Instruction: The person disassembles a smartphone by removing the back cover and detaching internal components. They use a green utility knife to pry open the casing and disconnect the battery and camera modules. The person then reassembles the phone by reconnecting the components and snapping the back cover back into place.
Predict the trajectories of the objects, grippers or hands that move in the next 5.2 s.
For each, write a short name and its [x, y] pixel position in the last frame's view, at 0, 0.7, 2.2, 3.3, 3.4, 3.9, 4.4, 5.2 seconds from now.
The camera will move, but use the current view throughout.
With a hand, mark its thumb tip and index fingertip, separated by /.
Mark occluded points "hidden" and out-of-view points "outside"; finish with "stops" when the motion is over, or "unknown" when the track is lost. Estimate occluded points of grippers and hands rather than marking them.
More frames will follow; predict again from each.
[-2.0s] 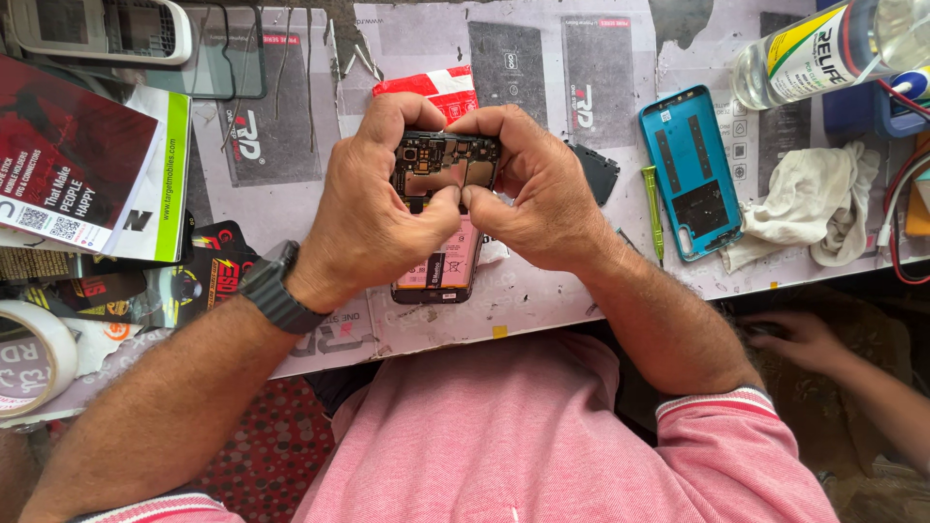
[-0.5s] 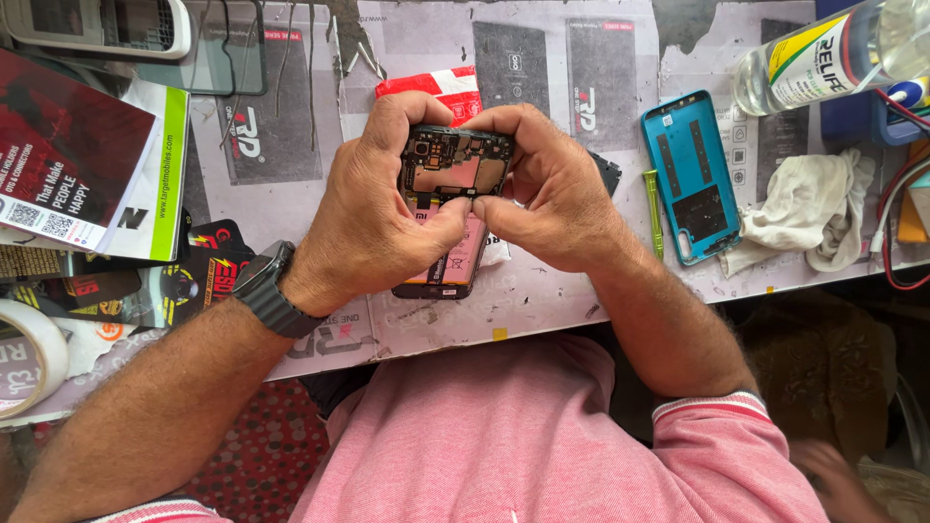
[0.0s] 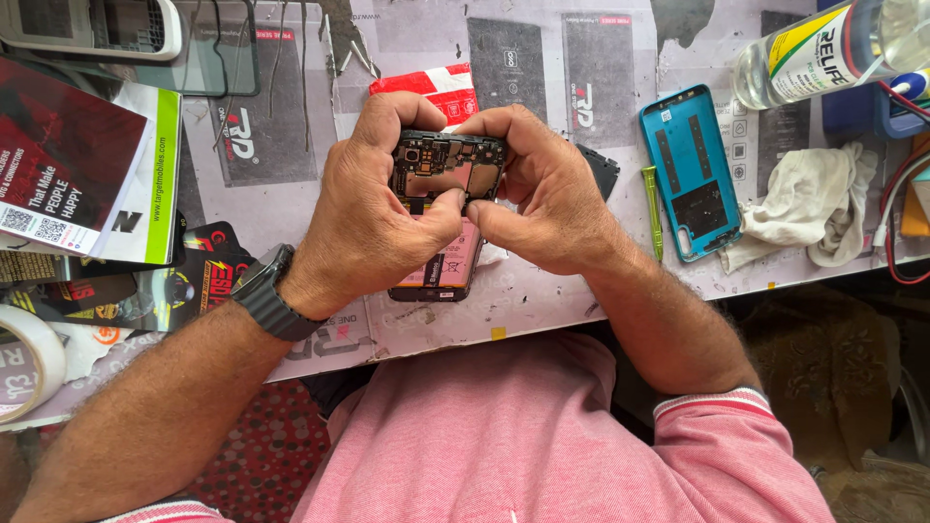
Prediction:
left hand: [454, 193]/[434, 123] [453, 193]/[437, 126] [446, 202]/[437, 136] [430, 199]/[445, 146] [429, 204]/[444, 156] [426, 204]/[436, 168] [432, 205]/[441, 169] [436, 203]/[437, 177]
right hand: [477, 212]/[461, 132] [479, 202]/[472, 136] [480, 203]/[472, 151] [455, 231]/[446, 191] [454, 234]/[447, 197] [449, 233]/[446, 202] [459, 227]/[445, 201] [466, 225]/[450, 205]

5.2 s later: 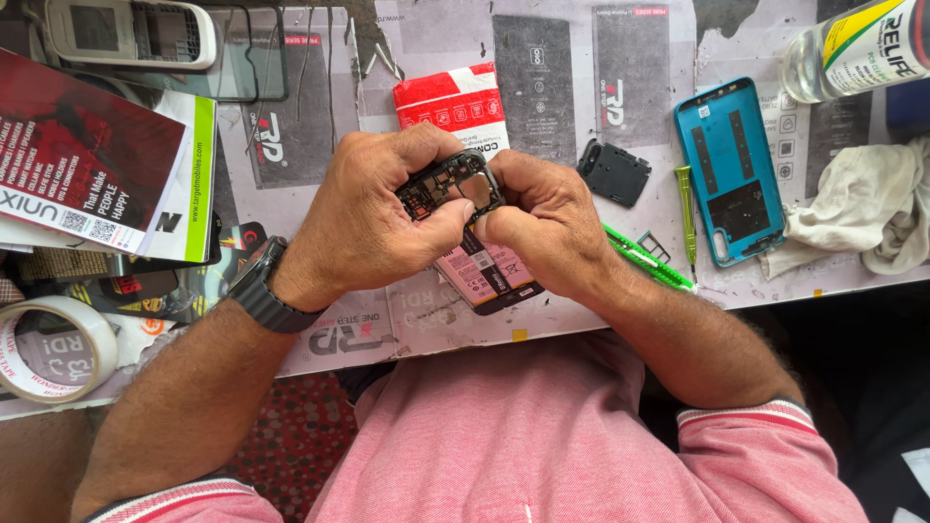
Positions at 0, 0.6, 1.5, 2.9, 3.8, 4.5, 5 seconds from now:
opened smartphone with exposed battery: [469, 232] [470, 230] [471, 217] [479, 204] [478, 203] [480, 194] [447, 206]
left hand: [456, 204]/[458, 178] [463, 202]/[453, 174] [452, 188]/[453, 139] [457, 189]/[467, 134] [463, 183]/[465, 124] [457, 185]/[451, 101] [453, 174]/[456, 113]
right hand: [487, 226]/[472, 206] [484, 226]/[464, 202] [484, 208]/[474, 182] [504, 185]/[476, 162] [484, 184]/[469, 163] [502, 166]/[481, 143] [613, 174]/[629, 137]

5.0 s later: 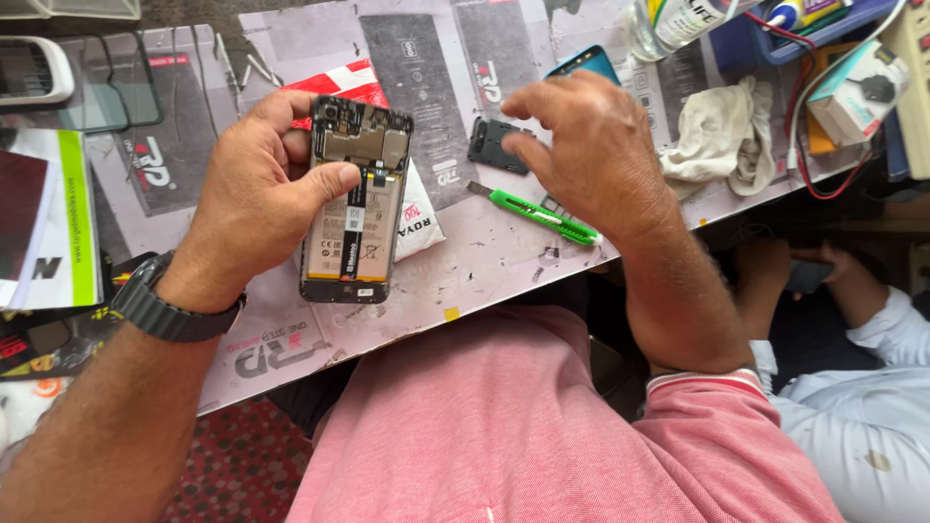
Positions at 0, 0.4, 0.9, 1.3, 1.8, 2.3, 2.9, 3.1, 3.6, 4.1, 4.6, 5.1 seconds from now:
opened smartphone with exposed battery: [355, 200] [359, 201] [355, 204] [352, 206] [361, 226] [358, 226] [356, 228] [357, 227] [358, 235] [357, 236] [354, 240] [355, 245]
black plastic motherboard cover: [500, 145] [504, 145] [509, 150] [510, 159] [425, 162] [392, 168] [395, 176] [396, 174] [395, 179] [388, 177] [389, 183] [390, 189]
left hand: [353, 169]/[345, 111] [362, 173]/[344, 111] [355, 194]/[332, 108] [345, 202]/[326, 108] [357, 215]/[348, 141] [360, 222]/[347, 168] [364, 230]/[356, 179] [365, 221]/[357, 183] [364, 195]/[374, 167] [358, 191]/[368, 169] [356, 195]/[370, 163] [356, 193]/[371, 171]
right hand: [502, 147]/[507, 110] [521, 178]/[518, 128] [525, 174]/[524, 127] [534, 162]/[532, 136] [452, 160]/[438, 137] [418, 166]/[406, 146] [419, 180]/[411, 148] [417, 180]/[411, 148] [418, 184]/[408, 151] [400, 219]/[388, 147] [411, 223]/[390, 164] [413, 229]/[390, 173]

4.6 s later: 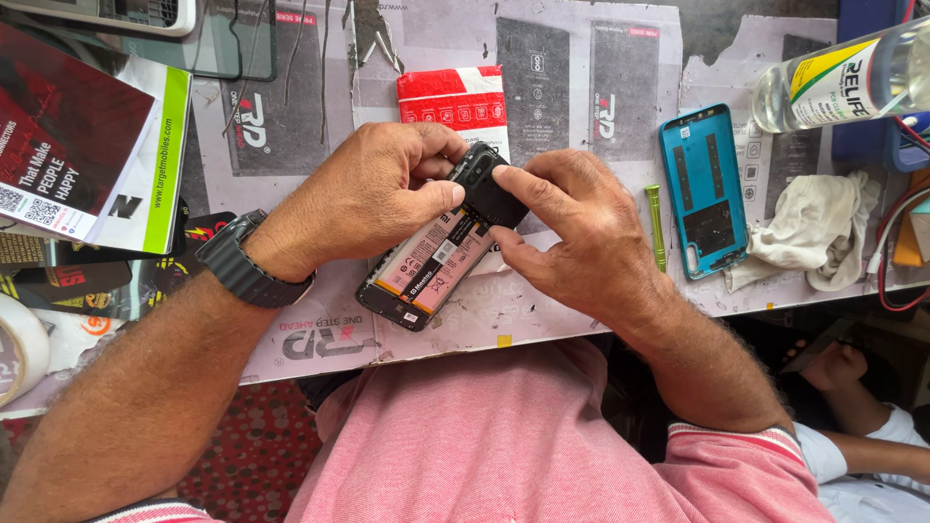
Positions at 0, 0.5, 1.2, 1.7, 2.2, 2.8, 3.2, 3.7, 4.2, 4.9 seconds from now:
opened smartphone with exposed battery: [440, 237] [439, 243] [436, 246] [437, 246] [440, 243] [450, 241] [496, 226] stops
black plastic motherboard cover: [493, 189] [492, 195] [485, 196] [488, 197] [496, 202] [497, 190] [513, 161] [514, 168] stops
left hand: [456, 193]/[474, 162] [457, 191]/[472, 170] [460, 187]/[470, 178] [461, 187]/[471, 178] [469, 188]/[476, 174] [465, 177]/[474, 167] [477, 167]/[488, 142] [466, 147]/[496, 150] [470, 145]/[487, 156] [478, 177]/[490, 165]
right hand: [500, 233]/[503, 171] [500, 239]/[499, 181] [494, 243]/[493, 182] [492, 194]/[507, 148] [492, 183]/[476, 164] [505, 172]/[488, 132] [504, 162]/[506, 134] [512, 166]/[510, 138] [494, 176]/[503, 139] [498, 182]/[507, 150]

